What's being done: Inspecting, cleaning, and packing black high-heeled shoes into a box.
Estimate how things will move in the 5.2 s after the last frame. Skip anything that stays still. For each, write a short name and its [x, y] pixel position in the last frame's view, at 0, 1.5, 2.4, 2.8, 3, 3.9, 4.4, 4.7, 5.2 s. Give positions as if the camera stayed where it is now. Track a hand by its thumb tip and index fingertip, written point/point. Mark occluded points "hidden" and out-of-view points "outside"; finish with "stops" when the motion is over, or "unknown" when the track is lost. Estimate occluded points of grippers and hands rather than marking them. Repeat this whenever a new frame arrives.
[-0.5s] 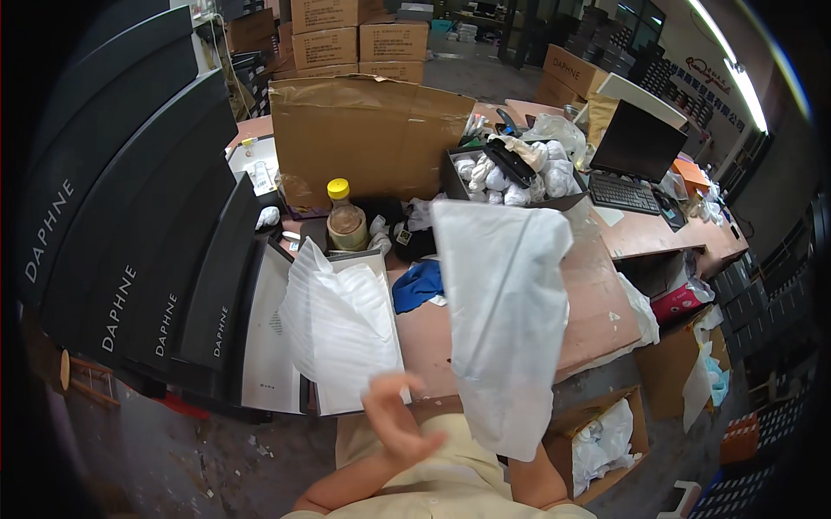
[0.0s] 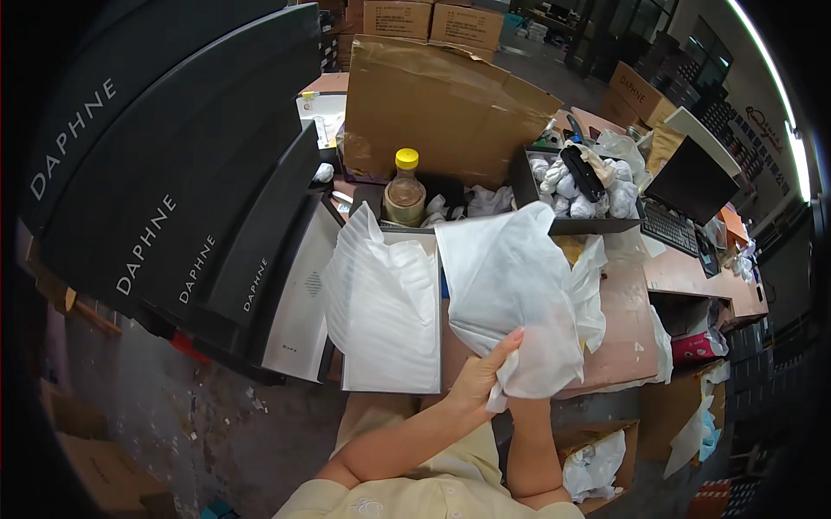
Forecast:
white dust bag with a shoe inside: [513, 298] [562, 307] [385, 305] hidden hidden hidden hidden hidden hidden
white dust bag: [588, 292] [588, 292] [588, 292] [588, 292] [588, 292] [576, 305] [567, 242] [491, 260] [490, 270]
black high-heeled shoe: hidden hidden [591, 344] [591, 344] [591, 344] [591, 344] [591, 344] [536, 330] [565, 388]
white foam wrapping sheet: [383, 305] [383, 305] [265, 259] [424, 266] [463, 332] [400, 307] stops
left hand: [516, 335]/[524, 330] [459, 407]/[469, 391] [158, 287]/[186, 233] [483, 368]/[491, 301] [379, 331]/[383, 283] [443, 401]/[432, 337] [480, 205]/[495, 144] [446, 252]/[478, 208] [510, 271]/[518, 261]
right hand: [497, 354]/[511, 328] [530, 351]/[509, 339] [384, 336]/[395, 319] [377, 364]/[384, 345] [445, 448]/[439, 427] [583, 277]/[588, 269] [565, 393]/[580, 380] [526, 359]/[548, 342] [554, 442]/[530, 417]

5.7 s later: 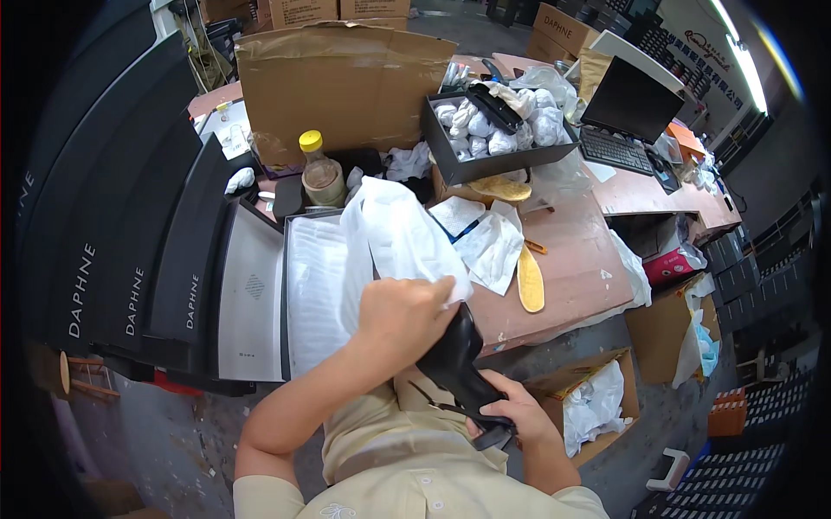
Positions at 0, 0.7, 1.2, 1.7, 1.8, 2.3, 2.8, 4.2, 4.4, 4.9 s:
white dust bag: [400, 247] [503, 356] [495, 383] [438, 401] [437, 402] [455, 366] [491, 365] [338, 286] [345, 279] hidden
white foam wrapping sheet: [319, 292] [319, 292] [319, 292] [319, 292] [319, 292] [319, 292] [319, 292] [319, 292] [379, 287] [331, 271]
left hand: [453, 307]/[445, 294] [526, 439]/[557, 411] [504, 317]/[523, 311] [488, 329]/[497, 358] [496, 339]/[498, 376] [413, 383]/[436, 355] [458, 369]/[476, 351] [352, 324]/[343, 289] [346, 319]/[341, 290] [340, 341]/[336, 310]
right hand: [483, 408]/[465, 381] [552, 372]/[534, 358] [533, 445]/[538, 421] [528, 424]/[534, 367] [486, 391]/[493, 325] [484, 360]/[490, 335] [518, 344]/[514, 293] [342, 216]/[346, 209] [402, 266]/[389, 234] [245, 279]/[259, 270]

